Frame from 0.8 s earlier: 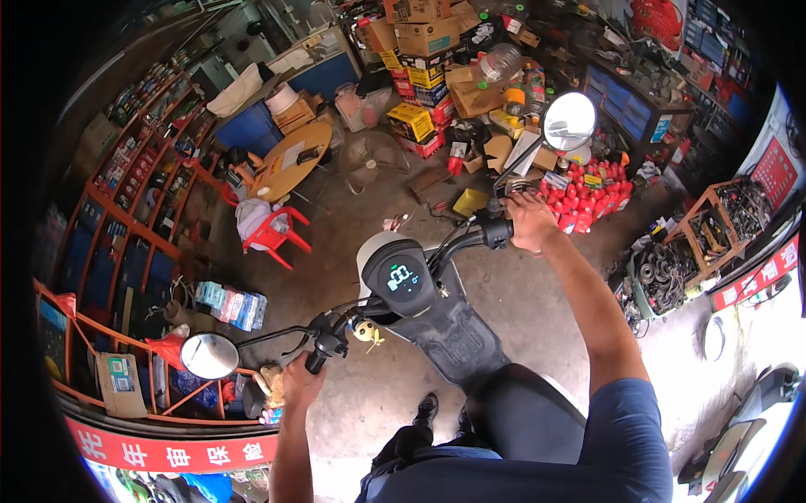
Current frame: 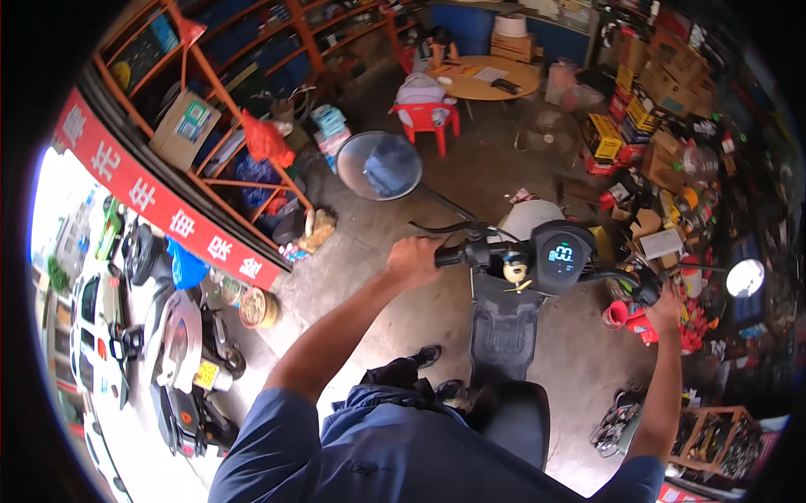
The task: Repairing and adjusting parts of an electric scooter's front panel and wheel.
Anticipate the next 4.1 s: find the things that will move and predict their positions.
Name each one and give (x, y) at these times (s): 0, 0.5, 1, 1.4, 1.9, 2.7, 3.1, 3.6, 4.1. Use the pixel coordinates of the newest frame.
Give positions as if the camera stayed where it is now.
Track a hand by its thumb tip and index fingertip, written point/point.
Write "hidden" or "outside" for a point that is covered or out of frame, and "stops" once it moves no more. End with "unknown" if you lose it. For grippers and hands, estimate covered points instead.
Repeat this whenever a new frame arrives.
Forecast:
left hand: (436, 265)/(438, 251) (443, 268)/(442, 255) (456, 282)/(456, 268) (378, 281)/(383, 279) (428, 198)/(430, 198) (506, 129)/(506, 130) (592, 173)/(592, 176) (630, 238)/(627, 240) (688, 332)/(685, 334)
right hand: (649, 304)/(668, 276) (653, 305)/(670, 277) (622, 357)/(643, 344) (431, 411)/(431, 411) (394, 325)/(391, 324) (499, 210)/(499, 218) (549, 227)/(550, 233) (669, 280)/(669, 287) (639, 375)/(633, 378)

